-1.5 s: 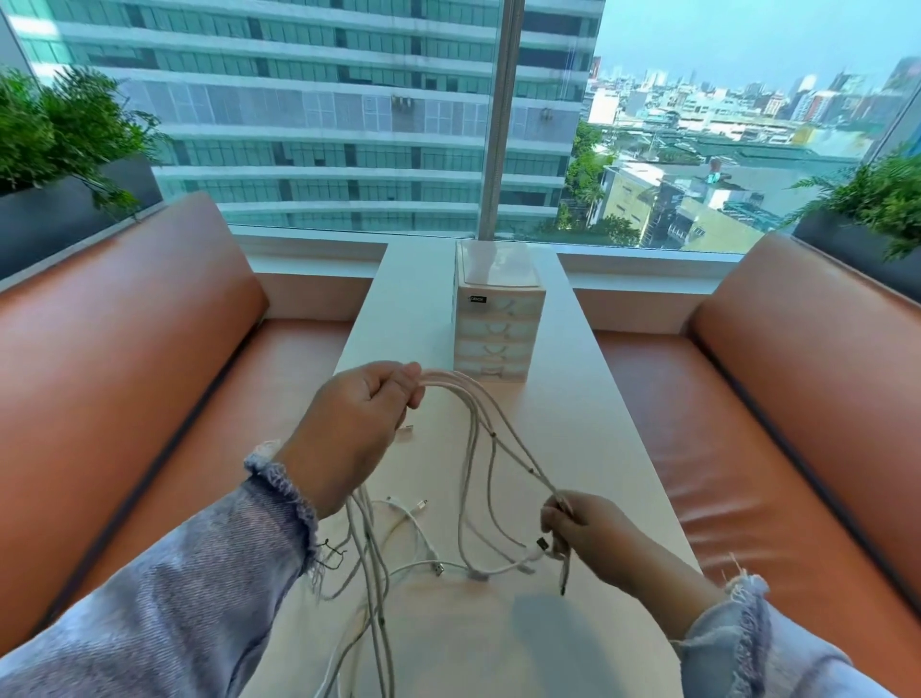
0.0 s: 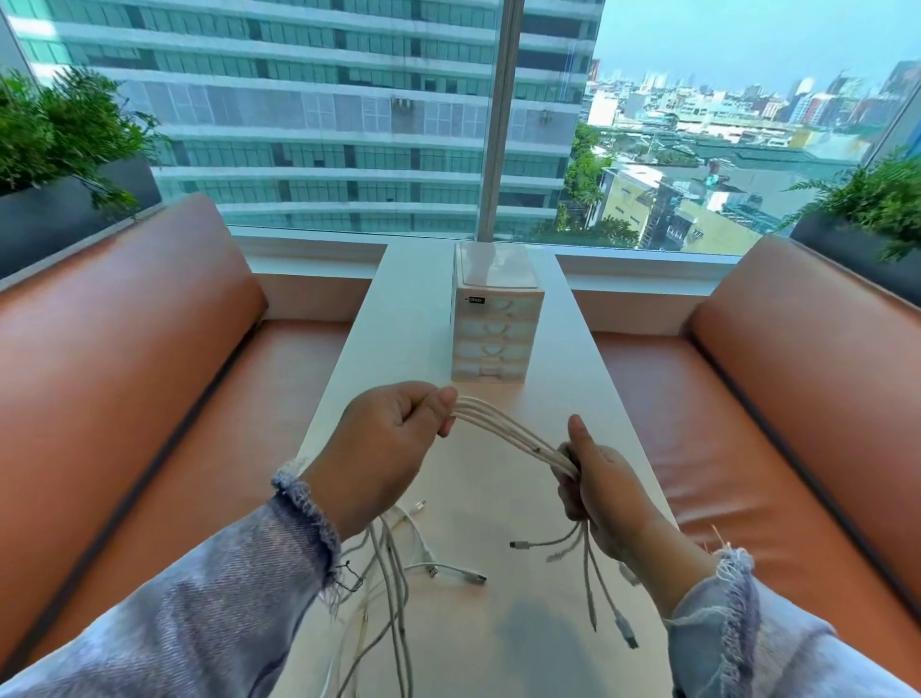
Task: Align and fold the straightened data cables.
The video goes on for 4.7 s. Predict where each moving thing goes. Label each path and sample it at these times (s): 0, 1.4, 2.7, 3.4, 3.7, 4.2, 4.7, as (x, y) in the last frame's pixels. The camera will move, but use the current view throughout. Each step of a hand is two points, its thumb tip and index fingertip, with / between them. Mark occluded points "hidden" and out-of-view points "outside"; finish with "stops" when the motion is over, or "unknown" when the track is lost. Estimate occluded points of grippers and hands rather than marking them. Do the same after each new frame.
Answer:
bundle of white data cables: (472, 407) (437, 388) (471, 409) (468, 416) (453, 396) (466, 407) (459, 399)
left hand: (447, 386)/(435, 440) (413, 359)/(408, 412) (463, 384)/(451, 435) (446, 384)/(431, 443) (430, 371)/(421, 424) (441, 375)/(433, 430) (442, 356)/(423, 413)
right hand: (571, 419)/(576, 483) (600, 455)/(617, 507) (480, 355)/(449, 407) (533, 406)/(556, 472) (555, 420)/(560, 486) (589, 432)/(600, 493) (613, 450)/(626, 511)

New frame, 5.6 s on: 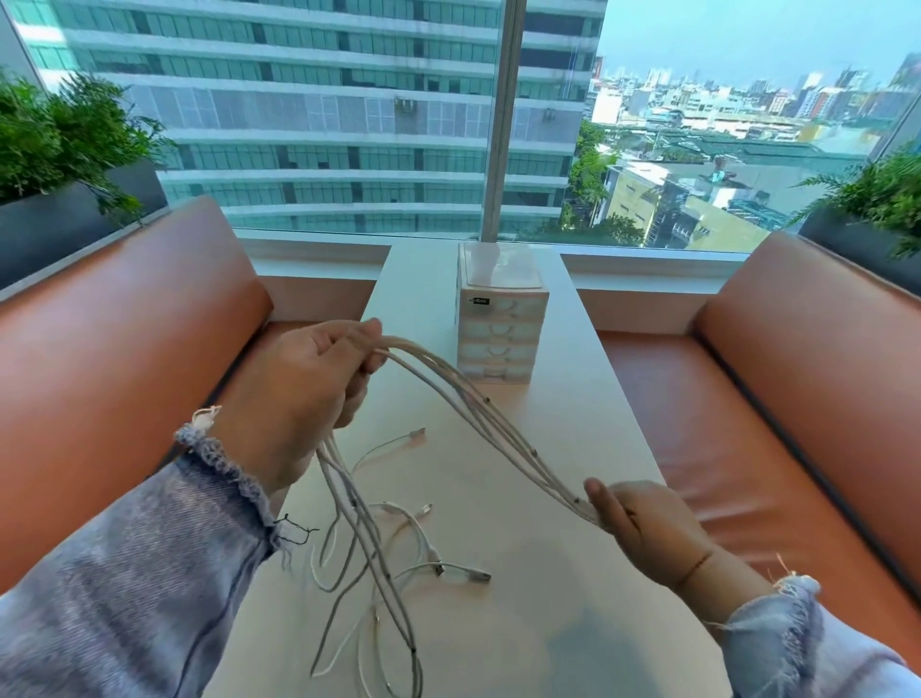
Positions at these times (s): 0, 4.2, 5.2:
bundle of white data cables: (439, 374) (455, 461) (465, 463)
left hand: (374, 319)/(371, 368) (272, 470)/(282, 500) (304, 459)/(310, 480)
right hand: (592, 482)/(617, 531) (590, 458)/(587, 454) (504, 502)/(498, 489)

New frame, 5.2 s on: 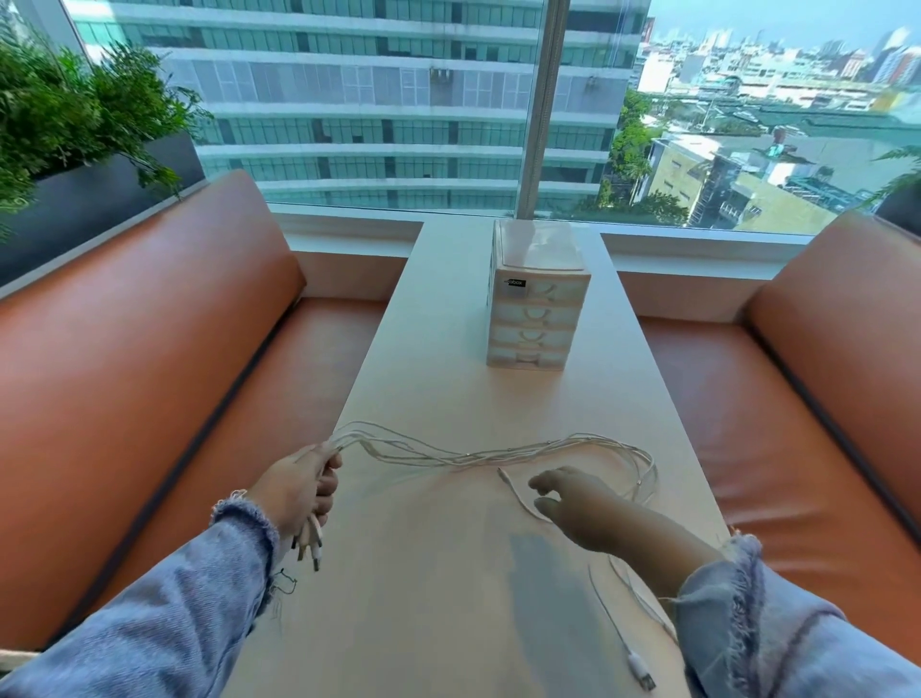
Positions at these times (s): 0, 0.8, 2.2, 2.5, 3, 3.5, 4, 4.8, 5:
bundle of white data cables: (497, 455) (454, 408) (477, 400) (456, 423) (520, 503) (528, 499) (521, 487) (521, 490) (516, 476)
left hand: (332, 442)/(337, 463) (468, 455)/(465, 452) (453, 419)/(446, 464) (448, 394)/(458, 445) (467, 428)/(468, 474) (469, 428)/(438, 453) (409, 335)/(472, 414) (476, 419)/(467, 444) (458, 388)/(442, 437)
right hand: (536, 497)/(529, 482) (460, 396)/(436, 390) (465, 417)/(459, 420) (429, 370)/(468, 445) (436, 374)/(456, 440) (457, 383)/(489, 436) (474, 345)/(507, 409) (442, 362)/(479, 418) (457, 355)/(493, 419)

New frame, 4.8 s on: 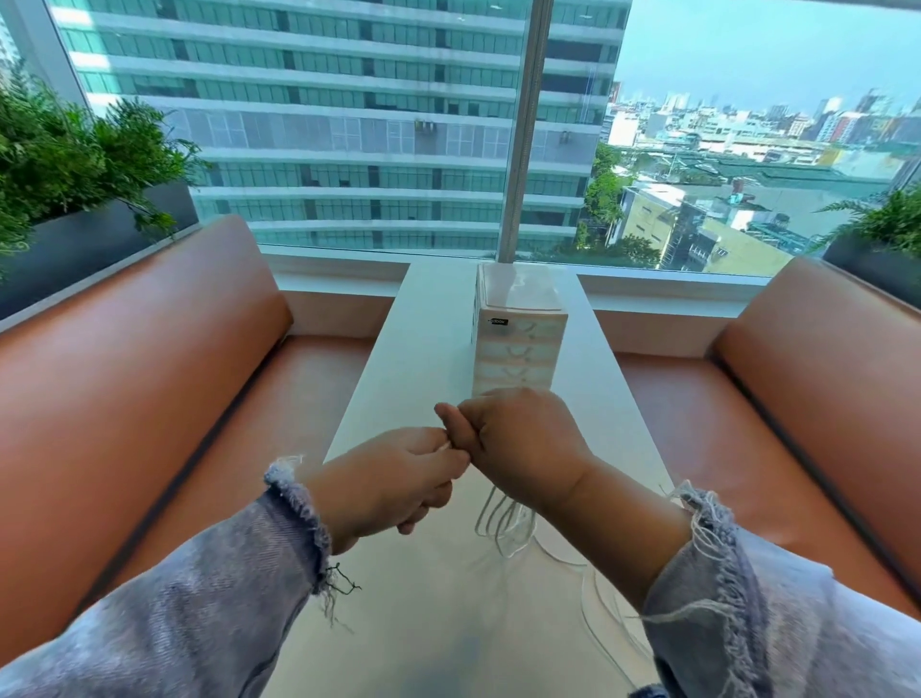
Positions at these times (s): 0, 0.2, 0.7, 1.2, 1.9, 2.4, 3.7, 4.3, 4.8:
bundle of white data cables: (507, 515) (502, 502) (506, 464) (463, 407) (521, 471) (517, 459) (552, 442) (549, 406) (476, 392)
left hand: (464, 449)/(456, 472) (447, 420)/(433, 465) (419, 384)/(398, 440) (378, 454)/(350, 501) (441, 399)/(431, 448) (413, 376)/(407, 431) (422, 338)/(427, 390) (410, 329)/(410, 383) (414, 341)/(410, 397)
right hand: (433, 396)/(466, 448) (446, 390)/(480, 448) (455, 368)/(505, 417) (464, 345)/(498, 392) (426, 360)/(463, 409) (449, 355)/(502, 401) (444, 291)/(489, 352) (463, 316)/(501, 374) (470, 348)/(507, 390)

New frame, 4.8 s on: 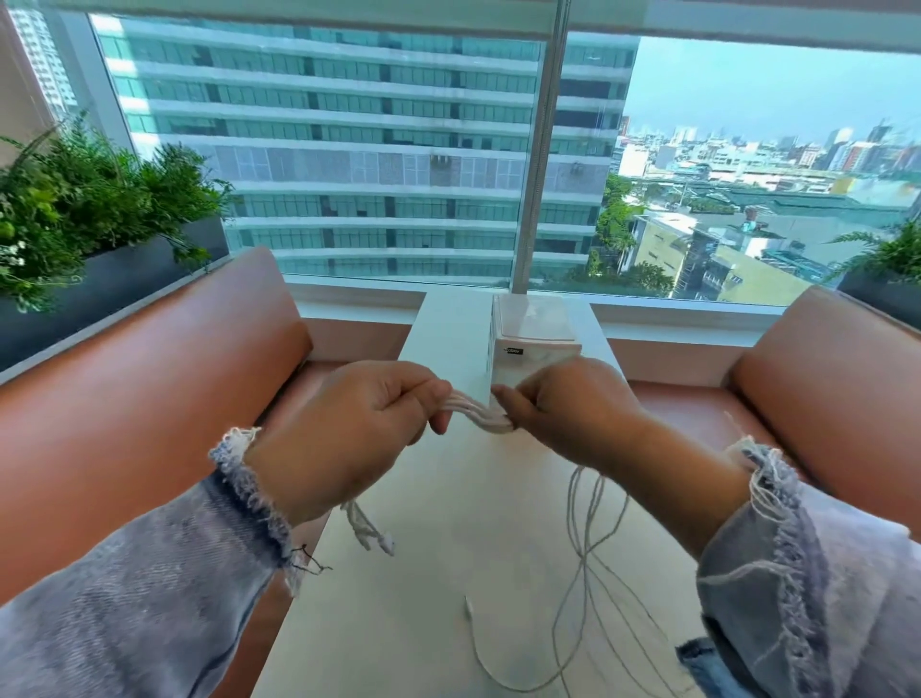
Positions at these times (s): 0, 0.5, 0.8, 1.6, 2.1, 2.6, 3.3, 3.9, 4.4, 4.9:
bundle of white data cables: (497, 422) (520, 386) (522, 385) (528, 378) (536, 362) (531, 396) (530, 414) (544, 416) (528, 375) (524, 379)
left hand: (440, 375)/(437, 426) (425, 356)/(424, 407) (422, 358)/(418, 410) (373, 356)/(380, 411) (404, 445)/(382, 476) (383, 511)/(358, 549) (347, 562)/(335, 600) (359, 615)/(311, 612) (349, 597)/(340, 601) (529, 341)/(552, 380)
right hand: (490, 380)/(524, 420) (529, 349)/(566, 411) (532, 345)/(581, 397) (572, 333)/(589, 376) (589, 280)/(604, 327) (578, 297)/(589, 344) (604, 295)/(614, 342) (631, 290)/(633, 336) (553, 285)/(567, 341) (517, 305)/(531, 362)

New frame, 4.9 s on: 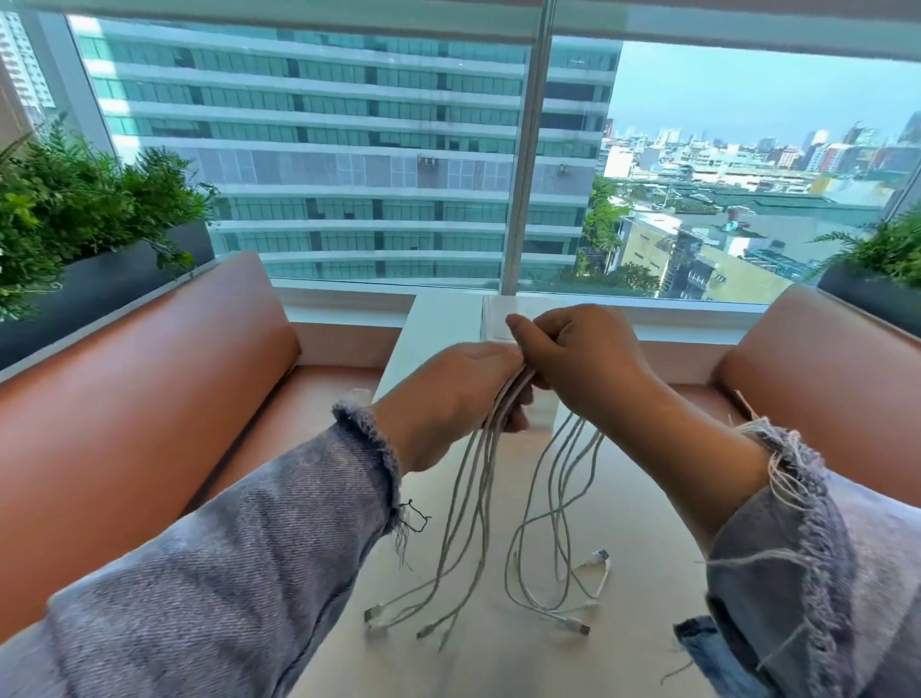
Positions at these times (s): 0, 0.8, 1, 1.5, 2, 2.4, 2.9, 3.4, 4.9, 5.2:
bundle of white data cables: (518, 381) (524, 377) (521, 396) (529, 405) (529, 402) (537, 409) (551, 394) (547, 400) (570, 489) (554, 488)
left hand: (522, 344)/(546, 382) (505, 362)/(501, 411) (498, 375)/(491, 424) (494, 386)/(478, 440) (477, 387)/(464, 439) (480, 388)/(461, 444) (474, 410)/(459, 457) (446, 479)/(423, 499) (378, 534)/(403, 506) (558, 451)/(580, 482)
right hand: (510, 308)/(524, 365) (518, 336)/(576, 394) (534, 354)/(584, 405) (552, 369)/(611, 418) (571, 365)/(622, 408) (585, 370)/(641, 414) (632, 322)/(648, 373) (637, 277)/(666, 345) (592, 417)/(641, 467) (560, 429)/(578, 490)

